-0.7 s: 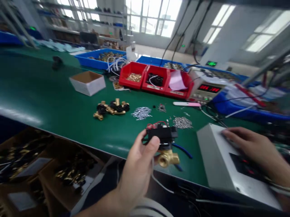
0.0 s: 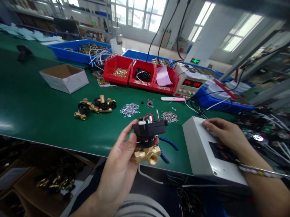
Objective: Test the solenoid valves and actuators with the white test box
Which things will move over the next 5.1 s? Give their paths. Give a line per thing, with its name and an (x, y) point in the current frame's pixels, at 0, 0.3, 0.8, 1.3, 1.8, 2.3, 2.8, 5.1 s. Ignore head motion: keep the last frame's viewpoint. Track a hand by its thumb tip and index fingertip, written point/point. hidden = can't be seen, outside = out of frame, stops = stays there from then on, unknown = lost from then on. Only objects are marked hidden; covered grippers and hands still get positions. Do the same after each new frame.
black actuator with brass valve: (149, 139) (149, 143) (150, 142) (152, 143) (154, 144) (155, 143) (149, 143) hidden
left hand: (136, 131)/(138, 120) (136, 134)/(145, 124) (138, 134)/(144, 123) (138, 132)/(150, 125) (138, 132)/(159, 130) (140, 131)/(156, 130) (139, 134)/(155, 132) unknown
right hand: (201, 121)/(204, 125) (202, 122)/(204, 125) (200, 120)/(203, 123) (206, 119)/(204, 124) (210, 116)/(205, 126) (214, 117)/(206, 126) (214, 116)/(205, 126) unknown

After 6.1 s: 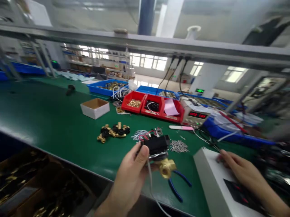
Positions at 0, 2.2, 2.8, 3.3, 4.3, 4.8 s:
black actuator with brass valve: (159, 154) (157, 167) (157, 164) (154, 164) (132, 179) (129, 181)
left hand: (150, 143)/(156, 142) (168, 166)/(150, 148) (163, 162)/(151, 149) (145, 154)/(157, 153) (150, 159)/(147, 159) (148, 160)/(144, 163)
right hand: (216, 145)/(217, 157) (214, 155)/(215, 158) (211, 155)/(214, 158) (212, 156)/(213, 158) (213, 152)/(215, 157) (218, 147)/(217, 161)

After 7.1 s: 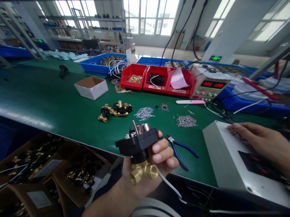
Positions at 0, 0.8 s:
black actuator with brass valve: (139, 152) (170, 148)
left hand: (154, 134)/(159, 134) (160, 137)/(168, 134)
right hand: (234, 126)/(230, 130) (236, 120)/(235, 125)

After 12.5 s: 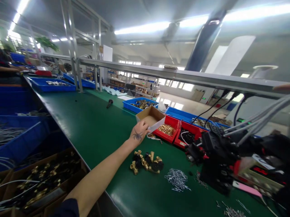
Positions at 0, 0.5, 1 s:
small white cardboard box: (151, 119) (165, 125) (158, 126)
left hand: (149, 131)/(147, 128) (174, 132)/(171, 125) (114, 121)/(113, 122)

